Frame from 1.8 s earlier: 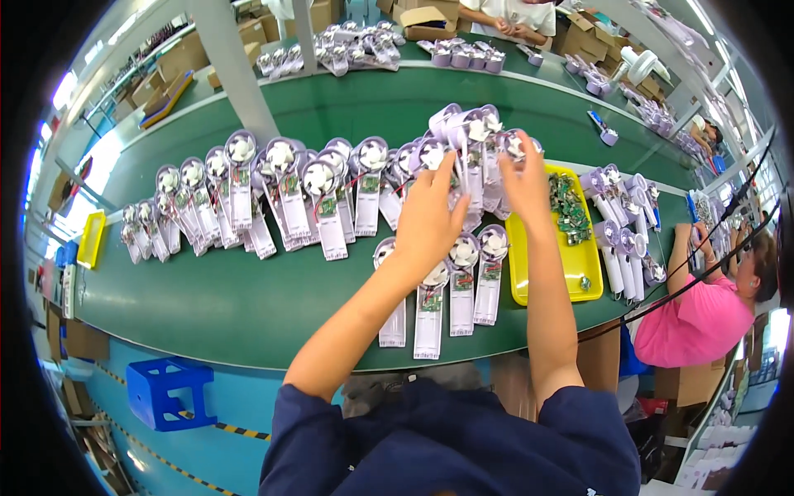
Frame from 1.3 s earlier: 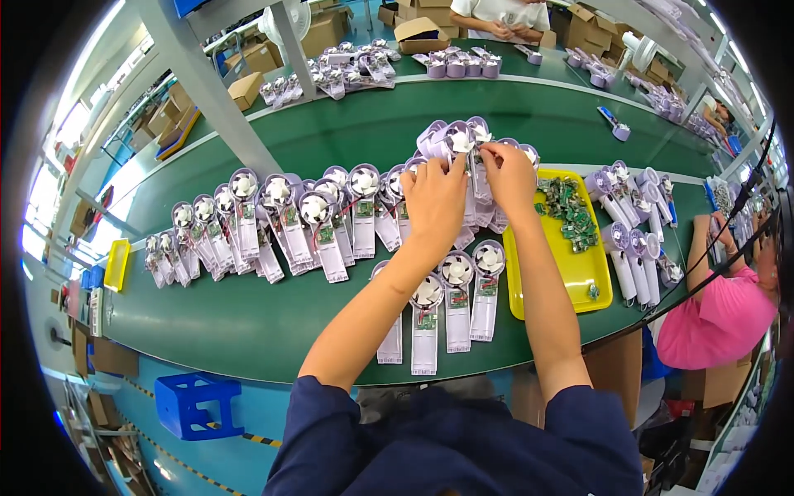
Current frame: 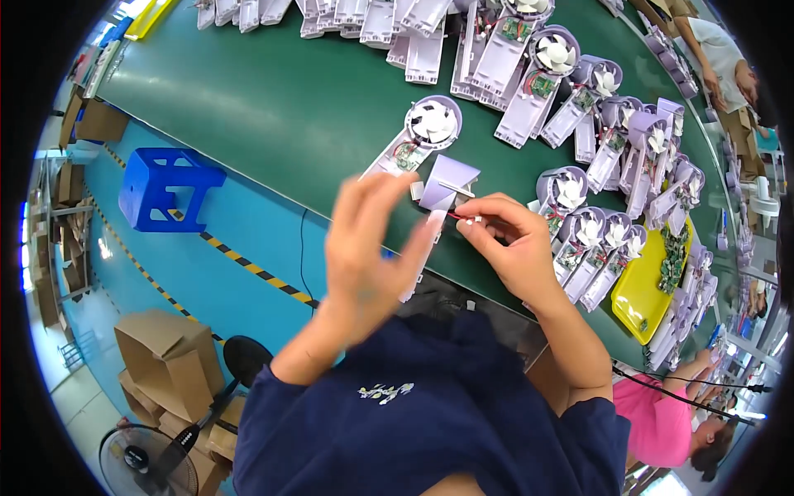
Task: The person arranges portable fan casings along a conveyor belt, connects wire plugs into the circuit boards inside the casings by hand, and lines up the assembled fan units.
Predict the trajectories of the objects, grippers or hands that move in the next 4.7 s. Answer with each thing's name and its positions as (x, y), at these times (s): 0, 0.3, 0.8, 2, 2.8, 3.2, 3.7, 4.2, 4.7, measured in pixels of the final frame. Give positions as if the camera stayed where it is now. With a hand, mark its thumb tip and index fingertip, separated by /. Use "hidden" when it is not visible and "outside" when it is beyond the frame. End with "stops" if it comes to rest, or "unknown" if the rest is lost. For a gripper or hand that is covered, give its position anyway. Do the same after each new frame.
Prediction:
lavender fan casing with circuit board: (437, 213) (454, 212) (490, 227) (498, 215) (503, 221) (500, 219) stops
left hand: (431, 222)/(412, 173) (449, 239)/(446, 188) (483, 238)/(481, 216) (489, 235)/(489, 225) (481, 241)/(483, 226) (482, 243)/(480, 228) (489, 243)/(485, 230) (487, 243)/(486, 231) (485, 237)/(480, 226)
right hand: (462, 224)/(457, 209) (485, 224)/(477, 211) (511, 217)/(506, 204) (510, 235)/(508, 224) (525, 235)/(524, 226) (520, 232)/(519, 229) (523, 225)/(520, 222) (515, 223)/(515, 220) (524, 221)/(511, 215)

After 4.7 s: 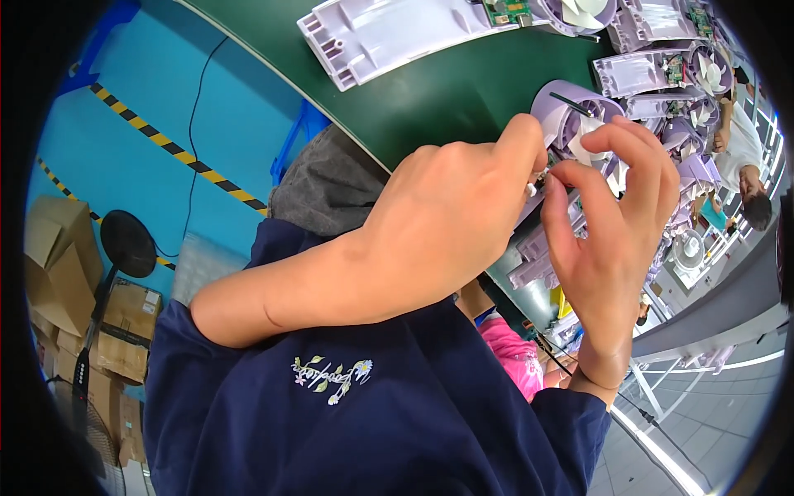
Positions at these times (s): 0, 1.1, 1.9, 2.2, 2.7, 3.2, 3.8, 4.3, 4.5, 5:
lavender fan casing with circuit board: (552, 164) (549, 164) (530, 165) (541, 168) (547, 160) (544, 172) (551, 173) (556, 171) (578, 154) (558, 153)
left hand: (508, 173)/(517, 159) (508, 172)/(511, 156) (503, 179)/(540, 103) (515, 182)/(540, 107) (542, 174)/(537, 160) (514, 190)/(542, 137) (518, 171)/(539, 151) (525, 170)/(528, 161) (525, 154)/(528, 146) (508, 170)/(525, 135)
right hand: (569, 183)/(569, 173) (571, 177)/(576, 169) (540, 191)/(534, 180) (555, 187)/(552, 174) (555, 180)/(561, 167) (573, 187)/(572, 171) (594, 190)/(587, 176) (604, 176)/(599, 168) (604, 169)/(600, 161) (619, 149)/(603, 128)

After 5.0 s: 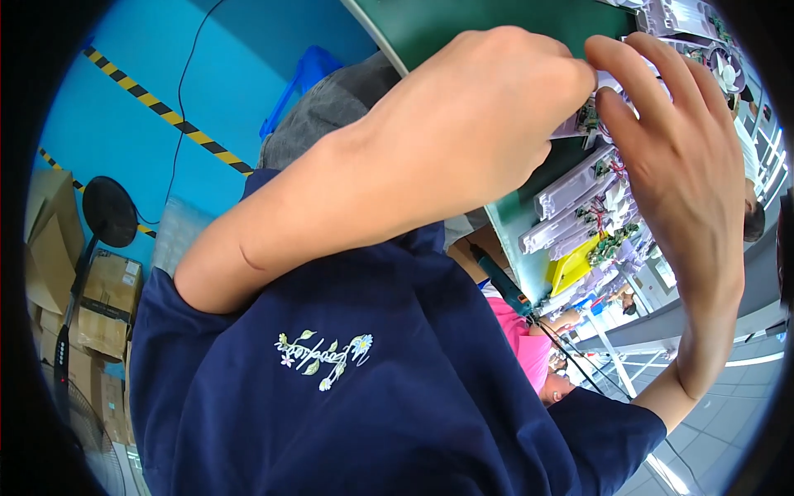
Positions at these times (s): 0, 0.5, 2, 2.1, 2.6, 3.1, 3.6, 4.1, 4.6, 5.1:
lavender fan casing with circuit board: (586, 114) (587, 106) (592, 105) (595, 102) (595, 112) (590, 110) (598, 100) (599, 100) (603, 113) (595, 91)
left hand: (534, 125)/(555, 92) (543, 111)/(567, 49) (574, 87)/(601, 67) (587, 99)/(606, 80) (588, 78)/(607, 78) (594, 79)/(614, 79) (576, 72)/(613, 59) (586, 140)/(657, 49) (581, 137)/(516, 12) (589, 95)/(556, 25)
right hand: (642, 121)/(629, 98) (614, 86)/(614, 81) (625, 101)/(625, 84) (624, 106)/(624, 88) (612, 109)/(609, 91) (607, 107)/(605, 96) (617, 100)/(622, 94) (624, 109)/(624, 93) (618, 99)/(620, 87) (622, 95)/(630, 85)

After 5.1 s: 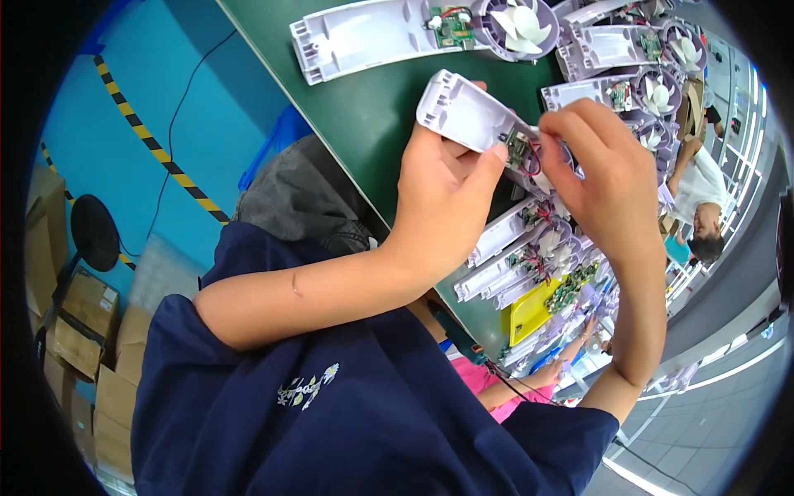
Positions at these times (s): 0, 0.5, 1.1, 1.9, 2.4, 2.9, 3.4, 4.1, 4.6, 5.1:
lavender fan casing with circuit board: (515, 144) (518, 145) (519, 143) (520, 149) (521, 143) (510, 185) stops
lavender fan casing with circuit board: (437, 29) (437, 29) (437, 29) (437, 29) (437, 29) (437, 29) (446, 58) (456, 67) (463, 65) (468, 43)
left hand: (508, 149)/(481, 86) (516, 150)/(494, 98) (514, 147)/(508, 124) (510, 149)/(507, 126) (508, 147)/(503, 122) (357, 116)/(376, 16) (427, 71)/(445, 12) (424, 38)/(437, 24) (425, 42)/(440, 21) (389, 40)/outside
right hand: (544, 142)/(550, 131) (549, 151)/(563, 152) (550, 158)/(553, 153) (546, 141)/(549, 134) (544, 133)/(550, 128) (527, 108)/(536, 71) (469, 58)/(468, 38) (497, 45)/(499, 26) (497, 55)/(491, 34) (510, 35)/(495, 18)

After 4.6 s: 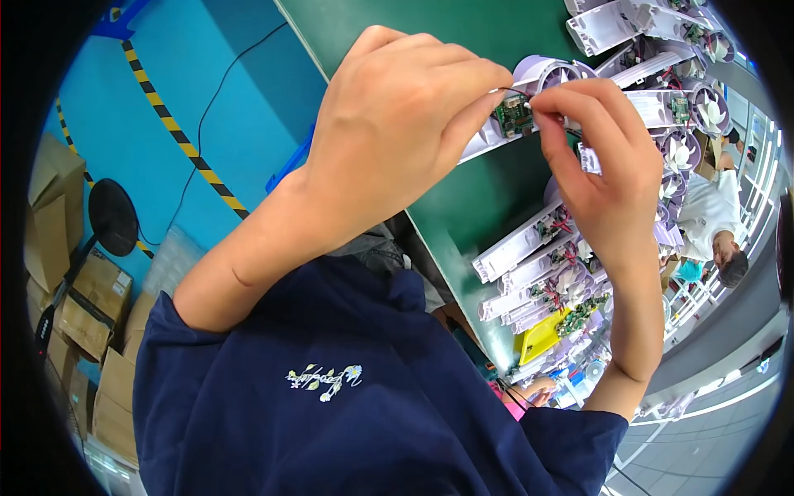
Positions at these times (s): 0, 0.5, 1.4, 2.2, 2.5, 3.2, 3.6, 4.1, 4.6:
lavender fan casing with circuit board: (511, 117) (518, 97) (531, 90) (532, 103) (530, 102) (530, 100) (527, 104) (524, 106) (517, 109)
left hand: (485, 99)/(501, 80) (455, 94)/(498, 55) (463, 63)/(510, 34) (477, 74)/(523, 43) (475, 77)/(520, 43) (461, 72)/(501, 51) (459, 78)/(506, 52) (451, 75)/(499, 58) (462, 84)/(508, 51)
right hand: (546, 117)/(545, 100) (559, 99)/(550, 85) (566, 85)/(558, 70) (565, 92)/(557, 80) (560, 97)/(555, 81) (562, 83)/(553, 71) (555, 99)/(557, 93) (549, 93)/(555, 94) (555, 95)/(551, 81)

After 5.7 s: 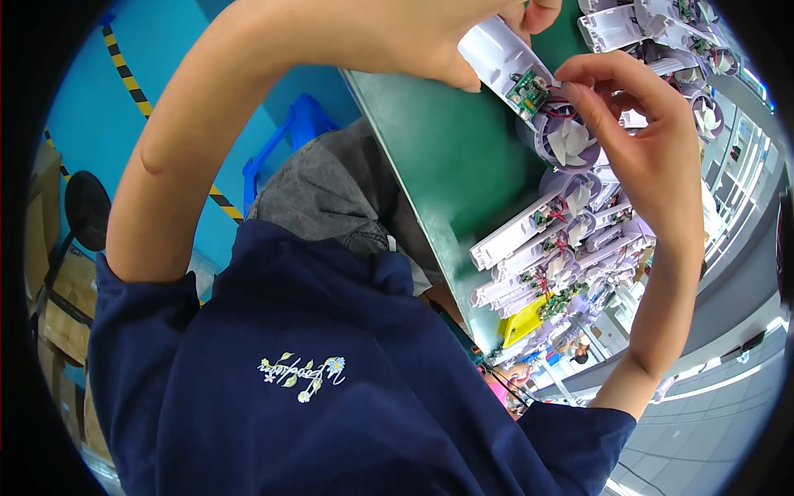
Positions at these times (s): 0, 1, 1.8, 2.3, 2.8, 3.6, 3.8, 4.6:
left hand: (469, 67)/(513, 23) (475, 71)/(518, 28) (476, 70)/(516, 30) (475, 80)/(515, 26) (482, 71)/(528, 16) (479, 62)/(520, 15) (481, 63)/(520, 19) (475, 67)/(516, 22)
right hand: (571, 92)/(562, 80) (565, 77)/(554, 61) (566, 87)/(567, 74) (566, 84)/(571, 78) (563, 82)/(565, 72) (565, 72)/(563, 63) (568, 78)/(566, 65) (556, 81)/(559, 75)

